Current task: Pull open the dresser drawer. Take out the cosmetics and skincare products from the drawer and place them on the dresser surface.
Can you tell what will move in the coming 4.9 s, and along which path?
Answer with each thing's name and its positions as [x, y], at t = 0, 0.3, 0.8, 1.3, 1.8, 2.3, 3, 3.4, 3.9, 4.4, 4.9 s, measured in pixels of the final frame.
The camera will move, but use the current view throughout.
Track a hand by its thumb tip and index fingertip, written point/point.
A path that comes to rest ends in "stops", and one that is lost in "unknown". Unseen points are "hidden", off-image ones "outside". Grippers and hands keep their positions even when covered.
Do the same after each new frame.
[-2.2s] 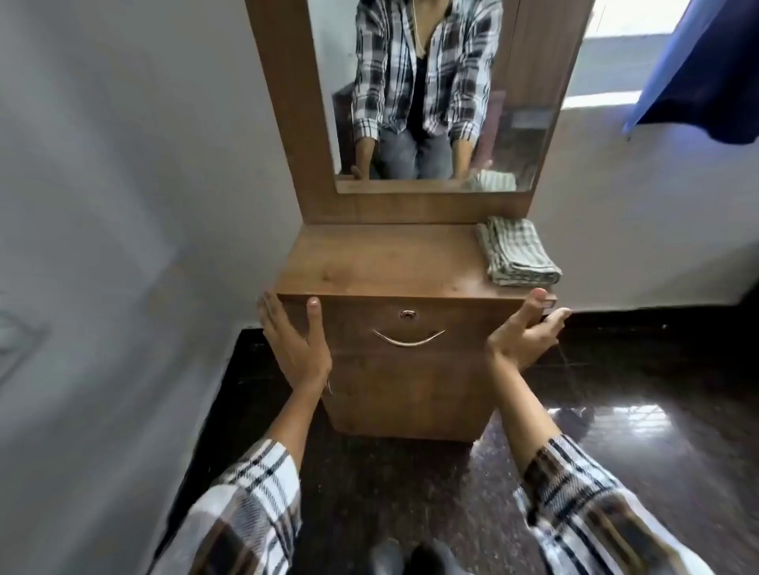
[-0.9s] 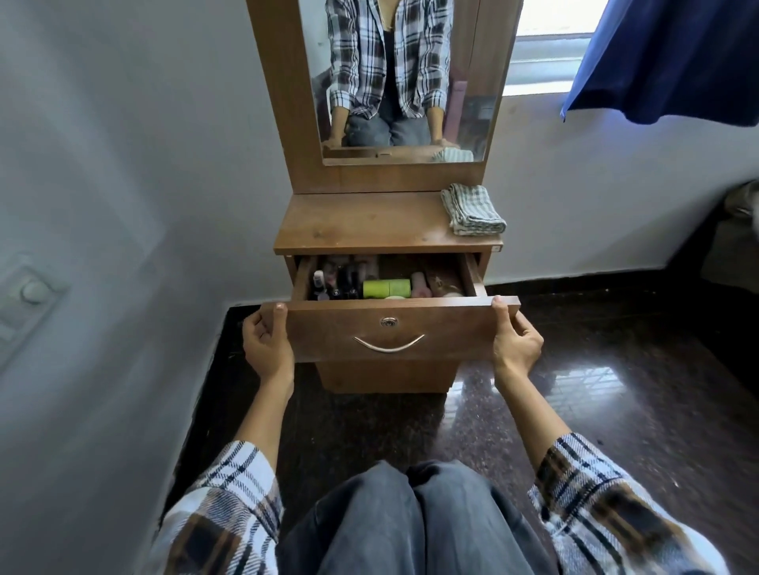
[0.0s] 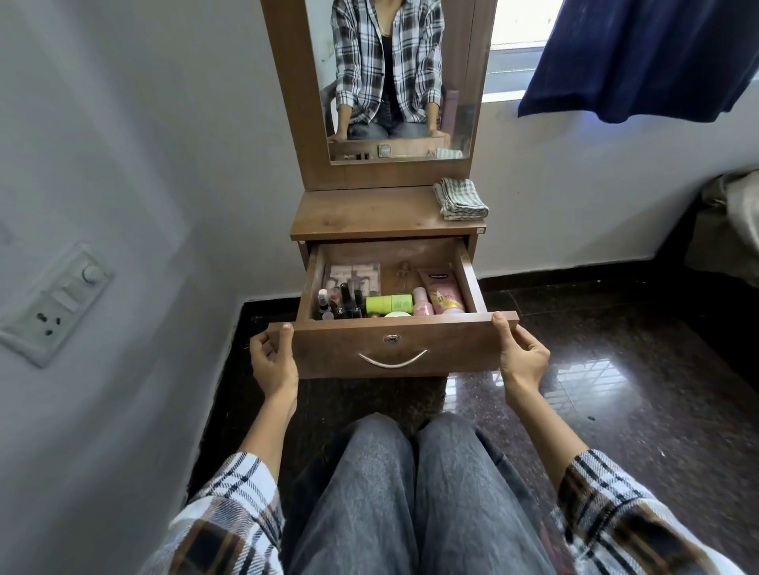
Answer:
wooden dresser drawer: [391, 322] [393, 329] [395, 334] [383, 340] stops
peach nail polish with tall black cap: hidden hidden hidden hidden hidden [326, 306] [312, 227] [304, 174] [303, 180] [302, 179] [298, 167]
green nail polish with black cap: hidden hidden hidden hidden hidden [339, 309] [332, 235] [316, 175] [312, 179] [311, 179] [307, 168]
left hand: [288, 326]/[276, 328] [287, 330]/[277, 336] [286, 338]/[278, 344] [279, 328]/[258, 327] [310, 292]/[317, 275] [342, 325]/[344, 307] [329, 226]/[328, 221] [304, 159]/[307, 154] [302, 170]/[300, 163] [303, 174]/[308, 183] [331, 226]/[332, 213]
right hand: [497, 314]/[504, 319] [498, 319]/[508, 325] [501, 324]/[506, 330] [486, 298]/[515, 296] [347, 283]/[337, 269] [358, 327]/[347, 316] [331, 230]/[327, 222] [312, 163]/[313, 157] [312, 179]/[312, 165] [310, 175]/[317, 170] [339, 222]/[339, 211]

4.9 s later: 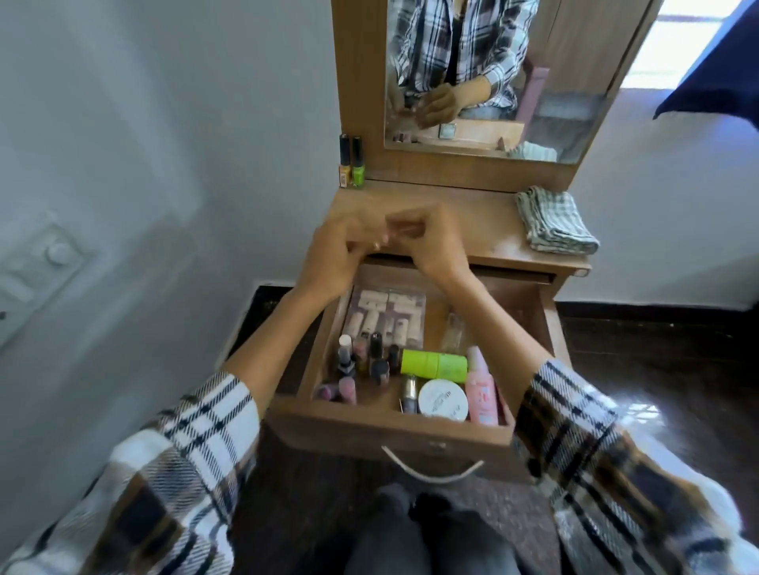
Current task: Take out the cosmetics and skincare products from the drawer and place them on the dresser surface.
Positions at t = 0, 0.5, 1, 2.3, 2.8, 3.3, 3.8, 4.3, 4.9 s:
small nude nail polish with dark cap: [379, 371] [380, 368] [381, 365] [342, 171] [342, 177] [342, 177] [342, 177] [342, 177] hidden
dark red nail polish with black cap: [394, 358] [394, 358] [397, 362] [354, 173] stops
yellow bottle with pink cap: [362, 350] [362, 350] [362, 350] [362, 350] [362, 350] [362, 350] [361, 359] [362, 272] [339, 177]
beige bottle with black cap: [376, 347] [376, 347] [376, 347] [376, 347] [376, 347] [376, 347] [376, 357] [384, 270] [353, 185]
left hand: [375, 239]/[380, 221] [380, 363]/[388, 338] [393, 370]/[386, 338] [339, 176]/[337, 155] [340, 182]/[319, 158] [381, 331]/[385, 301] [355, 354]/[364, 338] [373, 251]/[374, 239] [342, 172]/[342, 167]
right hand: [387, 235]/[389, 219] [416, 356]/[403, 333] [399, 354]/[395, 344] [369, 177]/[359, 168] [378, 181]/[378, 167] [382, 302]/[389, 261] [379, 353]/[378, 339] [386, 253]/[380, 244] [358, 175]/[354, 167]

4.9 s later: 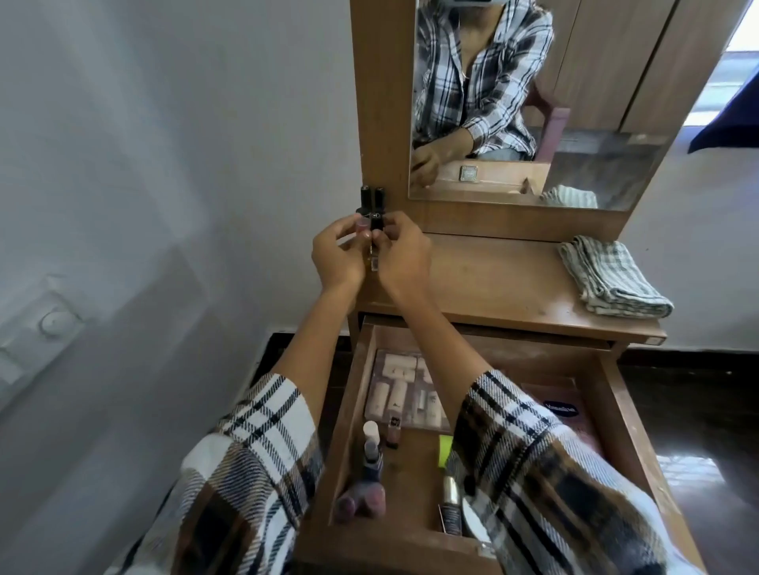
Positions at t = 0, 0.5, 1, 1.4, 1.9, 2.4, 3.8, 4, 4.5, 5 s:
dark nail polish with white cap: [371, 434] [371, 434] [371, 434] [371, 434] [372, 437] [356, 274] [360, 258] stops
dark nail polish with rose-gold cap: [394, 432] [394, 432] [394, 432] [394, 432] [389, 422] [374, 271] [374, 255] stops
red lip balm with pink cap: [349, 505] [349, 505] [349, 505] [349, 505] [349, 505] [349, 505] [349, 505] [349, 505] [361, 477] [372, 448]
left hand: [364, 227]/[363, 222] [361, 230]/[360, 218] [355, 252]/[337, 232] [356, 417]/[383, 397] [371, 419]/[382, 413] [353, 260]/[360, 252] [338, 278]/[319, 256] [350, 396]/[361, 365] [390, 497]/[370, 458] [385, 485]/[380, 470]
right hand: [382, 230]/[377, 222] [385, 236]/[376, 220] [413, 256]/[409, 247] [403, 432]/[389, 400] [394, 425]/[390, 407] [376, 266]/[370, 254] [396, 285]/[396, 263] [405, 415]/[388, 398] [392, 487]/[383, 433] [389, 467]/[376, 453]

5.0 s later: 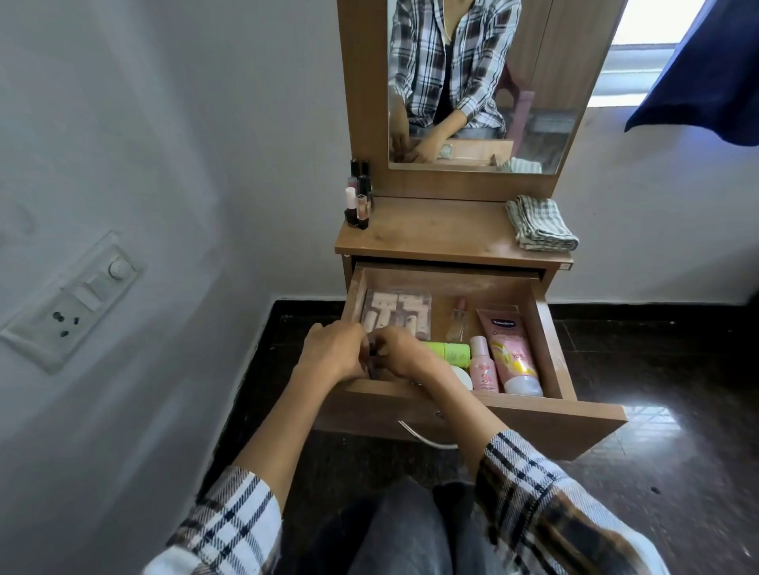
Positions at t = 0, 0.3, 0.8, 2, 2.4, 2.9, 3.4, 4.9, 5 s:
red lip balm with pink cap: [363, 336] [368, 324] [346, 218] [349, 215] [349, 215] [349, 215] [349, 215] hidden hidden
small blue spray bottle: [372, 351] [386, 313] [369, 214] [362, 199] stops
pink and blue lip balm tube: [363, 370] [363, 370] [363, 370] [363, 370] [363, 370] [382, 365] [400, 360] [347, 211] [347, 210]
small gold and black bottle: [419, 375] [419, 375] [419, 375] [419, 375] [419, 375] [420, 375] [420, 374] [362, 217] [362, 215]
left hand: [373, 364]/[369, 356] [372, 312]/[373, 305] [341, 201]/[336, 191] [345, 223]/[322, 204] [389, 354]/[406, 342] [389, 376]/[419, 376] [393, 367]/[406, 357] [347, 225]/[354, 219] [347, 228]/[353, 223]
right hand: [376, 360]/[367, 353] [385, 312]/[377, 303] [369, 212]/[361, 210] [381, 223]/[383, 203] [436, 324]/[421, 310] [425, 358]/[432, 347] [412, 363]/[428, 362] [362, 225]/[358, 220] [362, 227]/[359, 220]

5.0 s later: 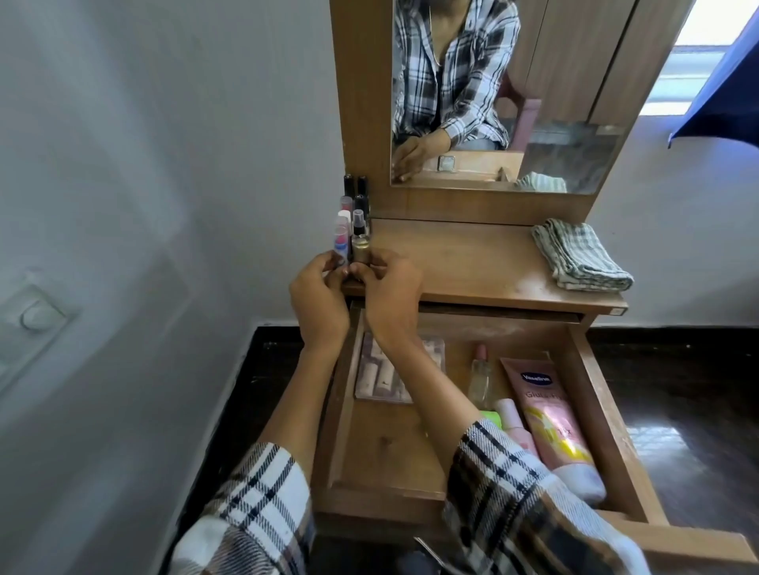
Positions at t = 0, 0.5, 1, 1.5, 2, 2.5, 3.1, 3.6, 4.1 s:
clear box of press-on nails: [391, 370] [391, 370] [391, 370] [404, 369] [408, 364] [457, 330] [435, 266] [434, 247] [427, 224]
left hand: [341, 262]/[348, 256] [346, 288]/[314, 263] [379, 358]/[390, 388] [389, 360]/[385, 366] [393, 374]/[382, 380] [432, 352]/[408, 330] [407, 277]/[388, 271] [425, 272]/[424, 258] [419, 243]/[419, 248]
right hand: [360, 262]/[356, 252] [435, 281]/[454, 266] [444, 371]/[453, 377] [427, 370]/[457, 365] [429, 367]/[436, 364] [499, 333]/[491, 328] [467, 272]/[466, 281] [461, 262]/[453, 266] [451, 240]/[437, 258]

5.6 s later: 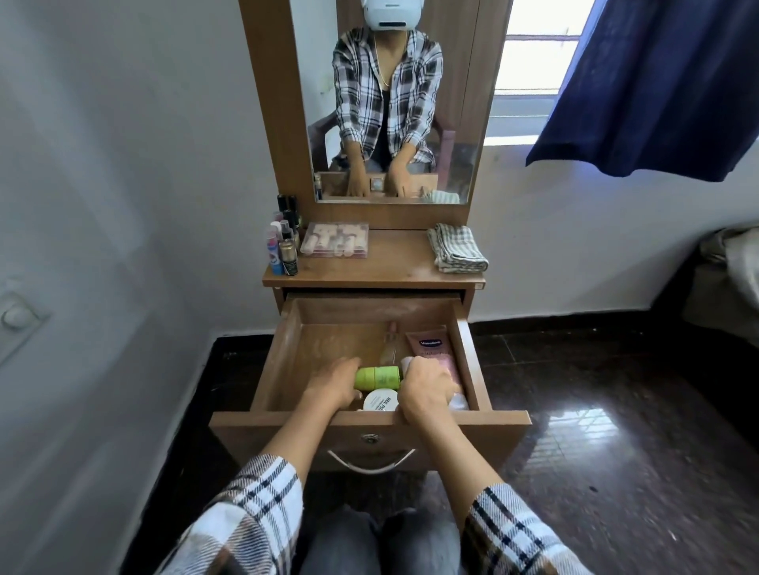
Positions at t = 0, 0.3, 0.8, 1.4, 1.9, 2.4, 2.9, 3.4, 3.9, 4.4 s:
lime green stick container: [377, 378] [376, 377] [356, 364] [336, 254] [325, 242] [316, 239] [307, 237] stops
pink bottle with pale cap: [408, 368] [407, 367] [403, 374] [380, 232] [343, 235] [336, 233] [326, 231] stops
left hand: [360, 393]/[359, 365] [358, 387]/[359, 363] [357, 361]/[350, 339] [344, 242]/[326, 222] [328, 237]/[319, 215] [320, 261]/[306, 241] [307, 256]/[307, 256] [326, 271]/[327, 267] [403, 350]/[380, 346] [395, 353]/[377, 351]
right hand: [423, 381]/[411, 370] [421, 377]/[413, 366] [394, 379]/[415, 369] [363, 248]/[372, 238] [336, 254]/[343, 237] [333, 258]/[339, 242] [319, 258]/[330, 249] [378, 259]/[387, 254] [427, 334]/[432, 331] [425, 347]/[430, 336]

